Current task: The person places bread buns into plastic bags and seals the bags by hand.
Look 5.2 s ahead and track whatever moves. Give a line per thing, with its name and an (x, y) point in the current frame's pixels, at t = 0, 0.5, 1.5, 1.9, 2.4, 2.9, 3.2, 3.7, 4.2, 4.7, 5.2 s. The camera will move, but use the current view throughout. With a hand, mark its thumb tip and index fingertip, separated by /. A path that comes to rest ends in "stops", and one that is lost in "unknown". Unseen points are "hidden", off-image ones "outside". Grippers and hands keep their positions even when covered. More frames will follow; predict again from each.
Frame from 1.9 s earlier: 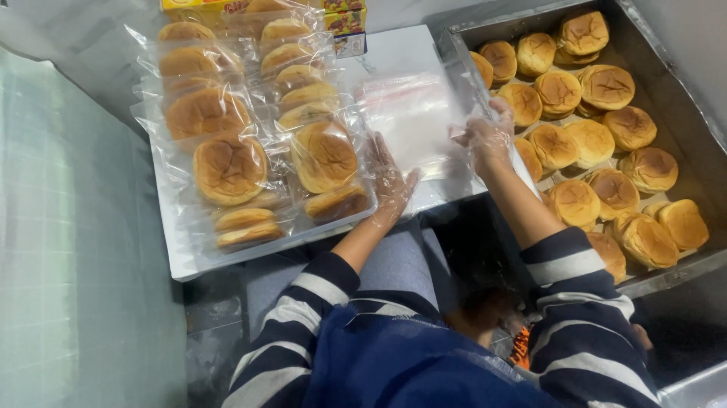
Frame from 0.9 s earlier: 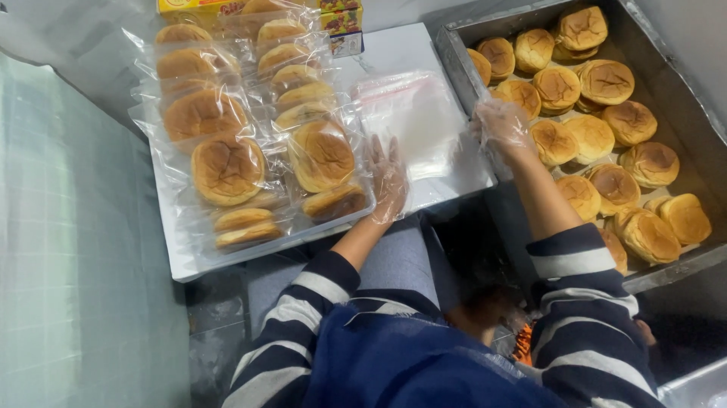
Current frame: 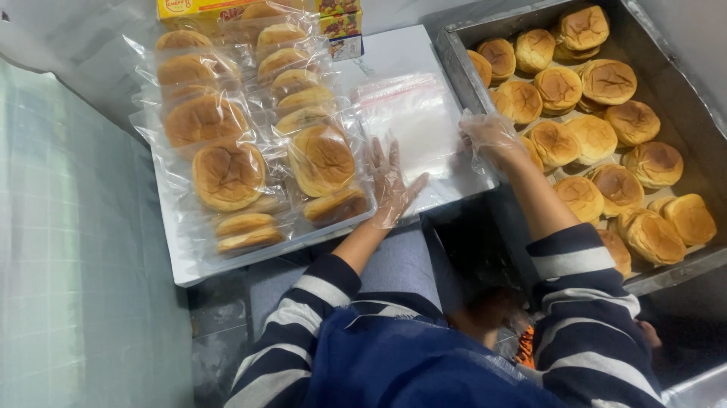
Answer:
clear plastic bag: (409, 125) (409, 125) (400, 122) (405, 99) (451, 30) (413, 142) (431, 167) (443, 150) (442, 157) (442, 163) (435, 168)
left hand: (425, 177)/(395, 143) (428, 182)/(395, 139) (427, 174)/(390, 136) (428, 175)/(390, 137) (430, 178)/(393, 140) (417, 166)/(401, 143) (407, 157)/(395, 147) (416, 164)/(425, 160) (407, 164)/(418, 148) (404, 163)/(417, 154) (407, 166)/(420, 157)
right hand: (462, 127)/(463, 134) (455, 138)/(454, 131) (415, 53)/(413, 57) (410, 35)/(410, 37) outside (430, 145)/(433, 139) (432, 164)/(432, 158) (458, 129)/(477, 97) (463, 129)/(470, 127) (463, 129)/(475, 125) (471, 132)/(463, 133)

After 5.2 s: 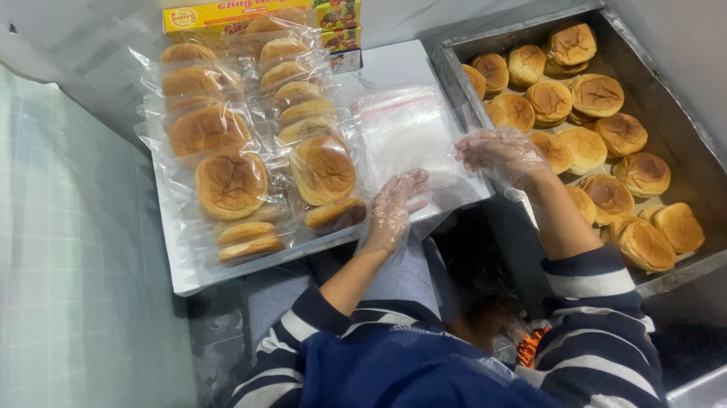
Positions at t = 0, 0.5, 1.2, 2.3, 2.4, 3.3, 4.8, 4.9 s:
left hand: (407, 177)/(419, 168) (407, 178)/(420, 167) (407, 176)/(418, 166) (419, 159)/(443, 144) (420, 160)/(444, 143) (404, 136)/(426, 127) (396, 154)/(413, 132) (396, 156)/(412, 133)
right hand: (469, 144)/(461, 145) (475, 148)/(458, 146) (478, 154)/(462, 148) (471, 160)/(429, 186) (465, 168)/(427, 194) (453, 177)/(420, 193) (481, 141)/(422, 151) (482, 142)/(419, 159)

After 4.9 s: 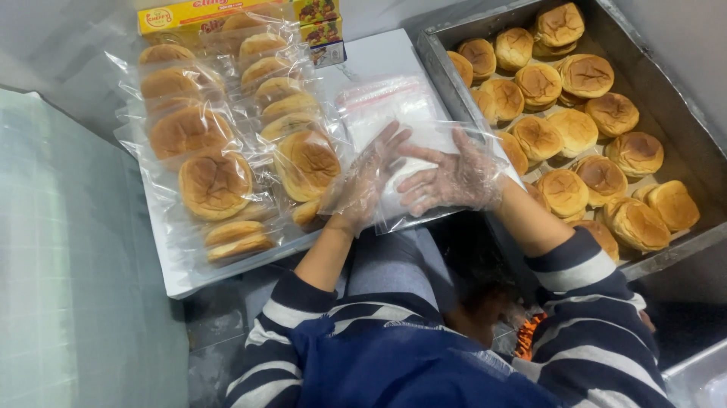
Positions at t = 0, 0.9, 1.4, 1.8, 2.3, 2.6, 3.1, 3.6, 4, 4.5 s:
clear plastic bag: (409, 172) (399, 171) (414, 171) (431, 175) (433, 176) (433, 180) (428, 184) stops
round bread bun: (574, 133) (574, 133) (574, 133) (574, 133) (574, 133) (574, 133) (574, 133) (574, 133) (569, 124) (579, 102)
left hand: (375, 147)/(393, 122) (339, 139)/(360, 127) (359, 137)/(380, 132) (380, 140)/(397, 137) (384, 137)/(400, 135) (384, 142)/(400, 139) (380, 146)/(395, 145) stops
right hand: (463, 128)/(401, 149) (490, 96)/(479, 95) (636, 84)/(642, 88) (706, 117)/(709, 124) (692, 106)/(697, 117) (638, 107)/(648, 115) (641, 207)/(651, 197) (588, 156)/(584, 157) (529, 136)/(563, 143) (555, 95)/(566, 101)

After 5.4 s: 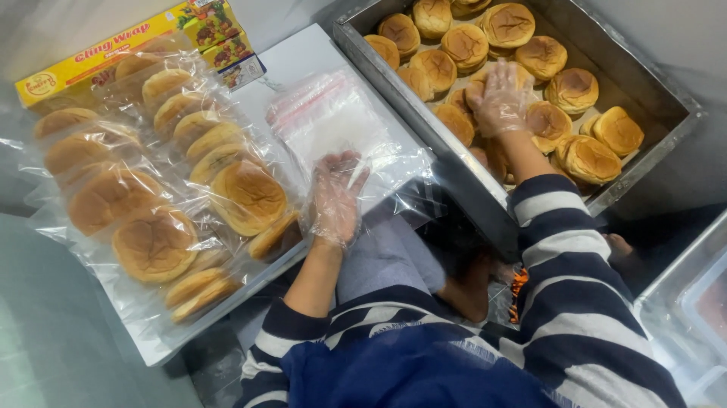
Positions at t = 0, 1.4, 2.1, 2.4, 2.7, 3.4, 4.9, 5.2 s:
clear plastic bag: (377, 185) (377, 187) (376, 168) (376, 156) (373, 147) (409, 139) (378, 119) (395, 119)
round bread bun: (500, 82) (500, 79) (491, 68) (482, 72) (458, 89) (415, 124) (377, 102) (390, 97)
left hand: (321, 164)/(336, 159) (322, 164)/(338, 160) (320, 149)/(333, 144) (320, 133)/(334, 128) (319, 126)/(330, 119) (369, 135)/(389, 130) (362, 114)/(364, 107) (375, 112)/(378, 102)
right hand: (472, 92)/(491, 68) (499, 76)/(514, 67) (500, 61)/(501, 50) (501, 55)/(495, 51) (474, 78)/(469, 70) (429, 106)/(435, 102) (435, 123)/(438, 72) (426, 110)/(434, 101)

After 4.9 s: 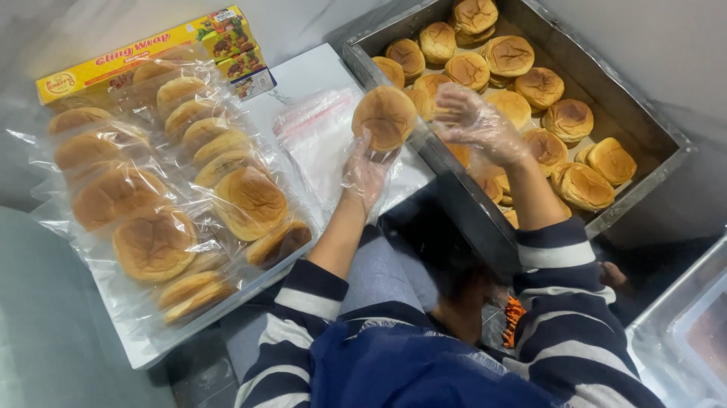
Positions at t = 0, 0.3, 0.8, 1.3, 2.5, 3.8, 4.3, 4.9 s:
clear plastic bag: (384, 134) (400, 134) (419, 145) (412, 161) (407, 143) (383, 147) (385, 163) (380, 161)
round bread bun: (384, 118) (397, 114) (418, 129) (410, 154) (407, 145) (381, 154) (387, 169) (382, 167)
left hand: (369, 128)/(371, 122) (381, 127)/(385, 118) (361, 136)/(393, 130) (387, 135)/(386, 131) (388, 120)/(401, 112) (348, 134)/(354, 131) (351, 150)/(354, 146) (343, 149)/(336, 153)
right hand: (439, 140)/(443, 93) (430, 128)/(438, 119) (450, 102)/(459, 105) (430, 121)/(435, 121) (438, 116)/(442, 115) (421, 115)/(424, 118) (418, 121)/(425, 122) (419, 126)/(417, 125)

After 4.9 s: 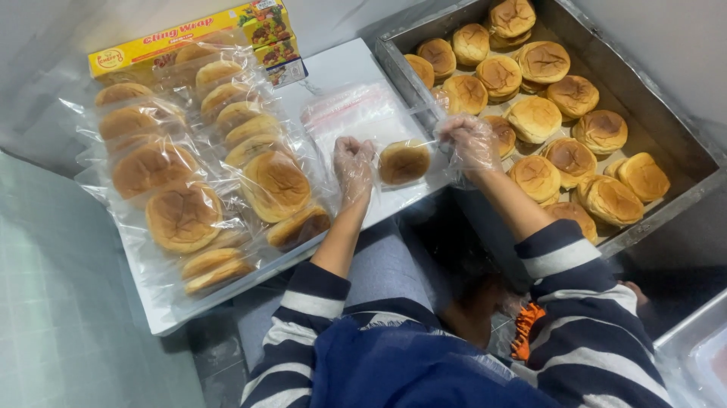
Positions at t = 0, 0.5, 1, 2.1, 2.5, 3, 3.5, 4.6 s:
clear plastic bag: (402, 156) (398, 160) (416, 152) (199, 231) (177, 248) (197, 192) (116, 37) (138, 79)
round bread bun: (403, 162) (399, 164) (416, 154) (200, 233) (176, 251) (199, 191) (112, 33) (137, 79)
left hand: (367, 142)/(359, 145) (364, 142)/(360, 142) (380, 152)/(381, 145) (113, 230)/(125, 230) (89, 249)/(110, 253) (120, 250)/(129, 244) (142, 258)/(140, 247) (142, 259)/(144, 249)
right hand: (444, 124)/(442, 123) (436, 139)/(432, 133) (453, 123)/(456, 120) (254, 170)/(258, 172) (215, 205)/(222, 201) (209, 133)/(218, 143) (153, 6)/(154, 8) (184, 42)/(175, 38)

